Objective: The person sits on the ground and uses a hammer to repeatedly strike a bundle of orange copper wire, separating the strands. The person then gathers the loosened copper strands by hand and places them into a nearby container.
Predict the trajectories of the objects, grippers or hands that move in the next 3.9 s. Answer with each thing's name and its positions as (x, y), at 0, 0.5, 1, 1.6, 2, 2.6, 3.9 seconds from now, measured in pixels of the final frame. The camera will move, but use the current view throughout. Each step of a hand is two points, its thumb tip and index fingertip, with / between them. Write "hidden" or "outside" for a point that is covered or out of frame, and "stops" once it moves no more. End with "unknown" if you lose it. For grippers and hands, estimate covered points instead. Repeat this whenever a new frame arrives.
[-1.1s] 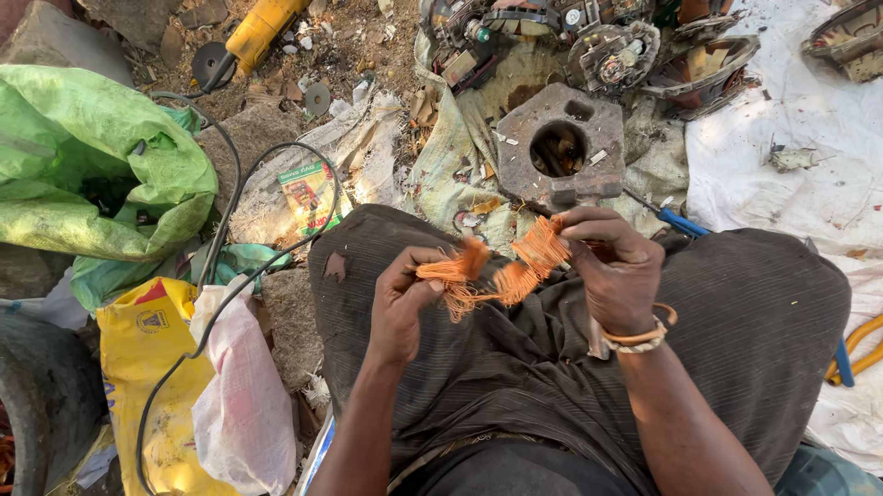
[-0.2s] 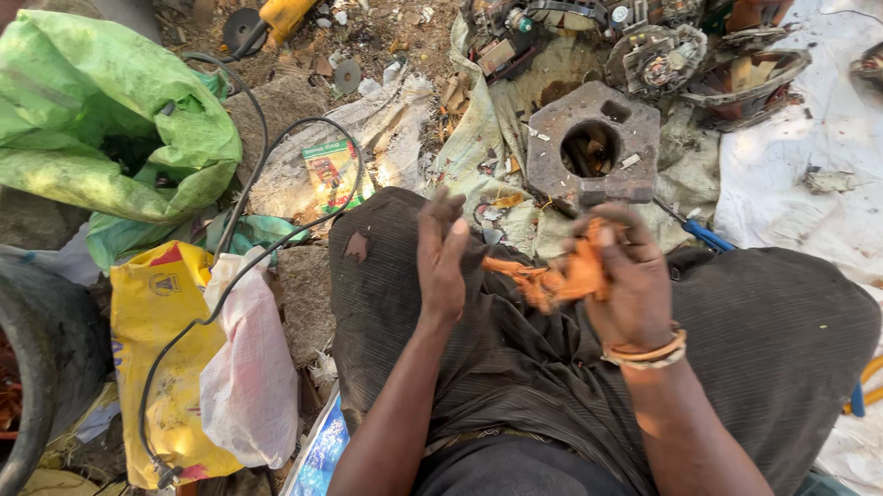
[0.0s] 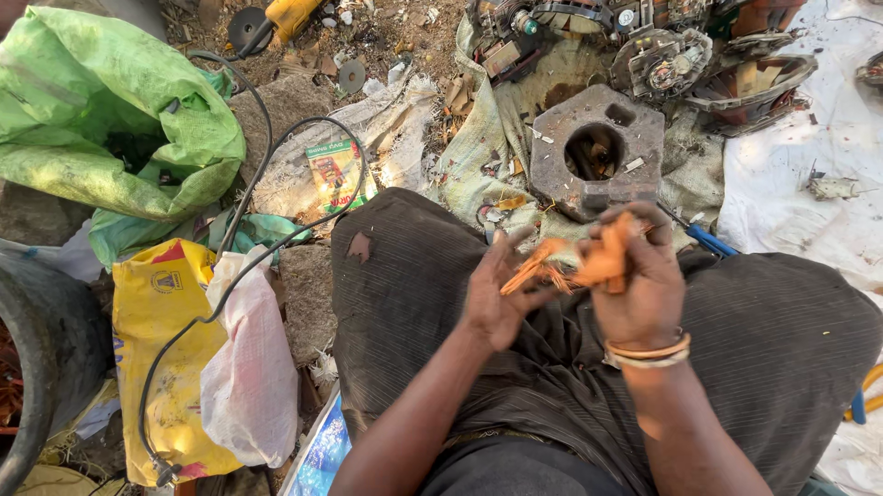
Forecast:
bundle of orange copper wire: (577, 262) (310, 261) (326, 274) (449, 261) hidden hidden hidden
left hand: (501, 242)/(519, 230) (326, 234)/(337, 238) (359, 256)/(344, 247) (452, 260)/(429, 247) (138, 374)/(158, 364) (104, 381)/(88, 372) (571, 182)/(563, 178)
right hand: (627, 234)/(616, 218) (477, 358)/(460, 343) (519, 290)/(508, 267) (483, 276)/(462, 275) (475, 293)/(460, 286) (523, 257)/(485, 243) (592, 441)/(590, 421)

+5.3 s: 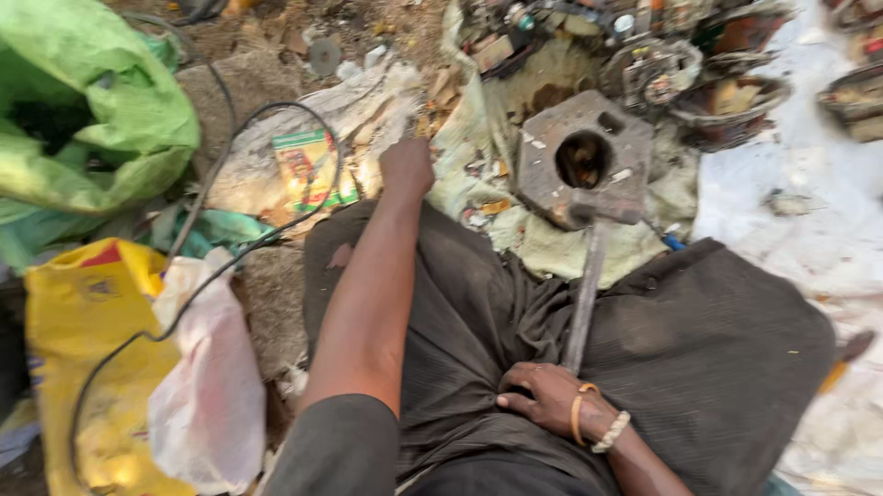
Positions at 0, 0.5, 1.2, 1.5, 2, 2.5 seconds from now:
small metal motor rotor with shaft: (665, 79) (665, 79) (667, 113) (721, 90) (489, 141) (467, 152)
left hand: (417, 160)/(418, 154) (417, 112)/(399, 97) (431, 94)/(419, 76) (449, 96)/(439, 80) (496, 117)/(501, 113) (472, 135)/(470, 134)
right hand: (497, 399)/(504, 392) (503, 397)/(510, 389) (642, 104)/(676, 82) (681, 76)/(713, 49) (580, 178)/(594, 153) (752, 231)/(757, 226)

